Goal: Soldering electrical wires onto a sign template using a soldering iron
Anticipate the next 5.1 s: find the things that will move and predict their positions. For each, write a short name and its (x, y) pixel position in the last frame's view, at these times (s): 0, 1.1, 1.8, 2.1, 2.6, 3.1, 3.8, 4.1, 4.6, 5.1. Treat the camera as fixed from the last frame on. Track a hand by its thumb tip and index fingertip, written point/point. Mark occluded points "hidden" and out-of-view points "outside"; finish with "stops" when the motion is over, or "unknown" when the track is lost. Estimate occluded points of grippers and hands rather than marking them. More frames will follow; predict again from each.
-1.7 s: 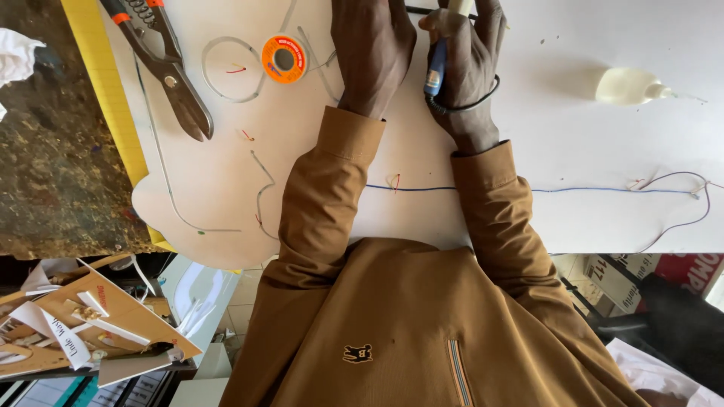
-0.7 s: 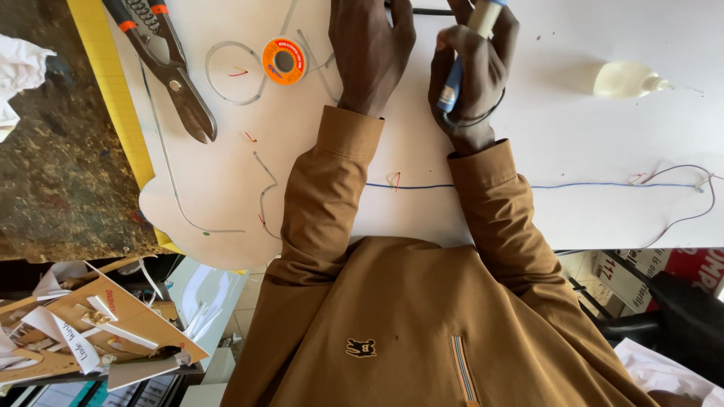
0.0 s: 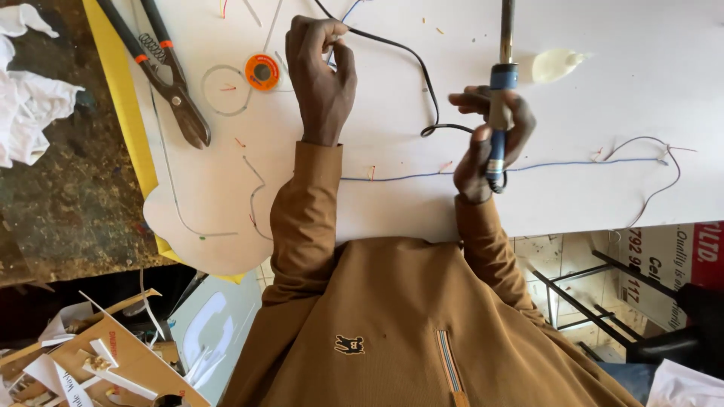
blue-handled soldering iron: (503, 77) (456, 156) (417, 74) (322, 41) (202, 57) stops
orange solder spool: (262, 72) (262, 72) (262, 72) (257, 150) (254, 176) (329, 155) (454, 88) (520, 87) (539, 53) (540, 63)
small translucent squeeze bottle: (555, 64) (555, 64) (555, 64) (555, 64) (555, 64) (555, 64) (555, 64) (567, 66) (676, 63) (676, 63)
left hand: (335, 52)/(345, 38) (398, 204)/(399, 194) (277, 80)/(242, 43) (270, 165)/(246, 128) (265, 191)/(243, 155) (341, 170)/(337, 138) (475, 99)/(467, 81) (541, 92)/(522, 69) (554, 74)/(542, 32) (255, 136)/(229, 134)
right hand: (483, 132)/(503, 99) (507, 170)/(484, 146) (462, 83)/(432, 86) (380, 44)/(358, 52) (261, 50)/(251, 82) (393, 211)/(379, 203) (552, 114)/(588, 74) (571, 75)/(580, 64) (663, 91)/(706, 71) (360, 131)/(347, 116)

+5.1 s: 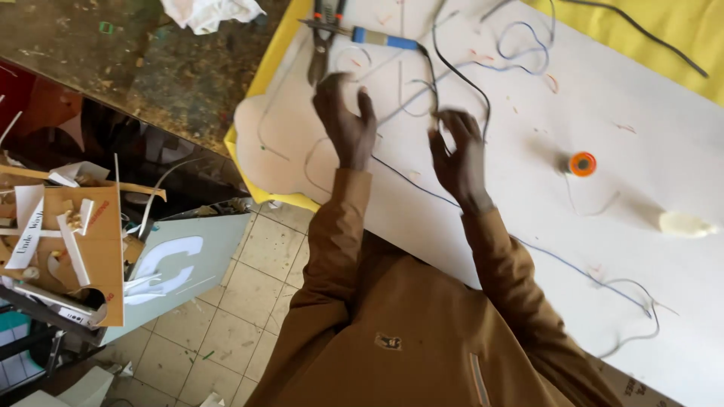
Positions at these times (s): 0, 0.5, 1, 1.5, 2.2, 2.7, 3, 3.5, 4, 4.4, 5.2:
blue-handled soldering iron: (360, 35) (445, 24) (608, 180) (673, 235) (654, 199) stops
metal snips with black and orange handles: (324, 32) (328, 23) (502, 22) (714, 155) outside outside stops
small translucent squeeze bottle: (684, 224) (684, 224) (684, 224) (684, 224) (684, 224) (684, 224) (709, 229) (674, 233) stops
long thin blue wire: (396, 112) (396, 112) (396, 112) (396, 112) (396, 112) (396, 112) (396, 112) (396, 112) (396, 112) (406, 103) (419, 91)
left hand: (365, 91)/(353, 76) (340, 67)/(331, 61) (470, 98)/(470, 80) (617, 163)/(626, 150) (613, 156)/(631, 138) (545, 151)/(553, 143) (515, 150)/(518, 151) (481, 104)/(488, 100) (485, 91)/(502, 87) (510, 102)/(522, 95) (516, 115)/(523, 82)
right hand: (438, 126)/(437, 109) (445, 55)/(450, 54) (574, 195)/(569, 187) (639, 248)/(626, 239) (625, 226)/(652, 218) (670, 238)/(712, 243) (689, 224)/(711, 217) (647, 257)/(674, 262) (506, 89)/(511, 77) (517, 42)/(530, 32) unknown

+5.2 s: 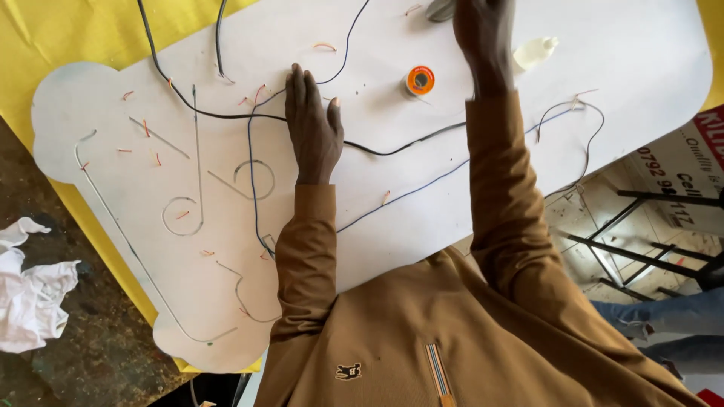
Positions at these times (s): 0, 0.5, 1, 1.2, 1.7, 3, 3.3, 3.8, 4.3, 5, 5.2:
long thin blue wire: (252, 175) (260, 185) (265, 197) (300, 94) (300, 86) (260, 185) stops
left hand: (335, 100)/(308, 74) (335, 111)/(309, 74) (286, 124)/(263, 104) (260, 113)/(252, 97) (249, 99)/(254, 86) (322, 115)/(312, 99) (342, 96)/(339, 73) (343, 98)/(336, 67) (345, 93)/(337, 65) (346, 89)/(338, 66) (349, 88)/(338, 67)

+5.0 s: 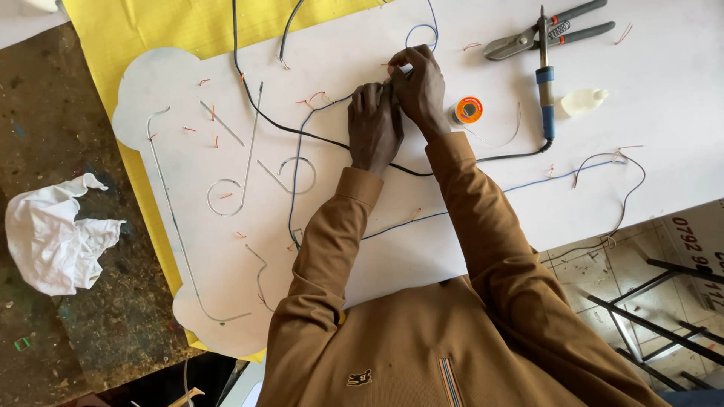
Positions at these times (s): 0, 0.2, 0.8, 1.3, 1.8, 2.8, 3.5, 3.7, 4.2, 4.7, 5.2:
long thin blue wire: (296, 175) (296, 175) (295, 173) (296, 173) (296, 172) (298, 169) (299, 169) (300, 169) (300, 170) (300, 167) (301, 161)
left hand: (392, 103)/(389, 81) (395, 103)/(389, 82) (397, 104)/(389, 86) (398, 102)/(389, 81) (396, 103)/(389, 82) (405, 75)/(400, 77) (398, 75)/(403, 76) (399, 74)/(402, 75) (403, 75)/(400, 74) (394, 83)/(400, 69) (395, 74)/(393, 50)
right hand: (392, 69)/(392, 69) (395, 72)/(394, 71) (402, 75)/(399, 66) (403, 83)/(396, 38) (396, 73)/(396, 69) (412, 68)/(404, 60) (415, 73)/(407, 65) (414, 71)/(412, 72) (407, 72)/(411, 72) (413, 66)/(417, 65) (434, 71)/(437, 31)

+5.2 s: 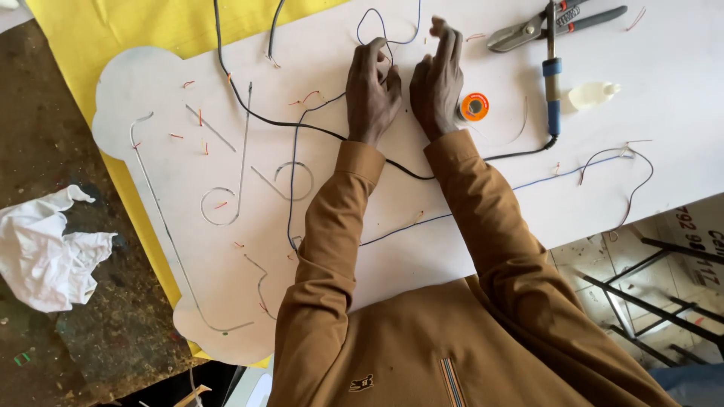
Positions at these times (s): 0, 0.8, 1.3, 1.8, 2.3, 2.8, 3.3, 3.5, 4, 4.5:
long thin blue wire: (293, 170) (291, 184) (291, 184) (292, 186) (293, 186) (293, 181) (292, 181) (292, 181) (292, 181) (291, 171)
left hand: (388, 73)/(386, 47) (367, 107)/(368, 102) (372, 112)/(371, 97) (375, 116)/(368, 96) (376, 117)/(365, 98) (370, 99)/(382, 89) (379, 89)/(385, 85) (388, 92)/(388, 89) (395, 85)/(387, 88) (385, 92)/(383, 91)
right hand: (430, 67)/(432, 24) (391, 83)/(400, 85) (389, 90)/(375, 85) (395, 89)/(390, 92) (392, 79)/(401, 79) (400, 76)/(401, 76) (401, 87)/(401, 82) (399, 83)/(400, 81) (397, 82)/(399, 79) (481, 114)/(483, 103)

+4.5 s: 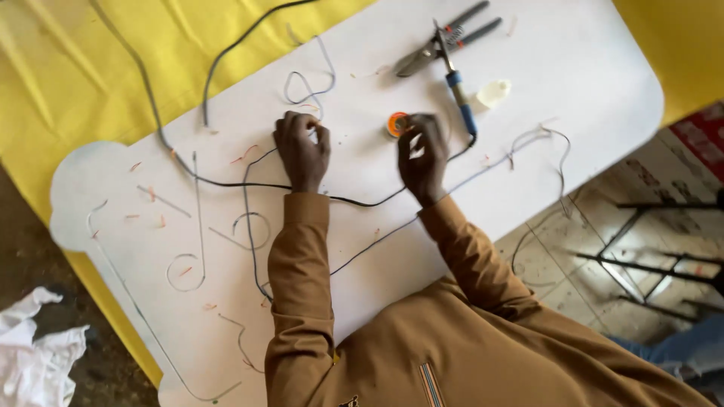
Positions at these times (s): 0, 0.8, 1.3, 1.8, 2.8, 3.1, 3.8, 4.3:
blue-handled soldering iron: (454, 79) (396, 141) (370, 161) (369, 161) (368, 158) (368, 160) (371, 160) (436, 111)
left hand: (320, 128)/(318, 128) (313, 123)/(315, 125) (314, 128)/(321, 114) (316, 129)/(323, 114) (311, 126)/(321, 111) (311, 119)/(313, 107) (308, 119)/(318, 109) (309, 125)/(309, 108)
right hand: (402, 129)/(399, 119) (412, 162)/(413, 145) (391, 182)/(384, 164) (390, 180)/(382, 162) (390, 178)/(382, 161) (390, 178)/(382, 161) (392, 181)/(386, 163) (448, 138)/(449, 127)

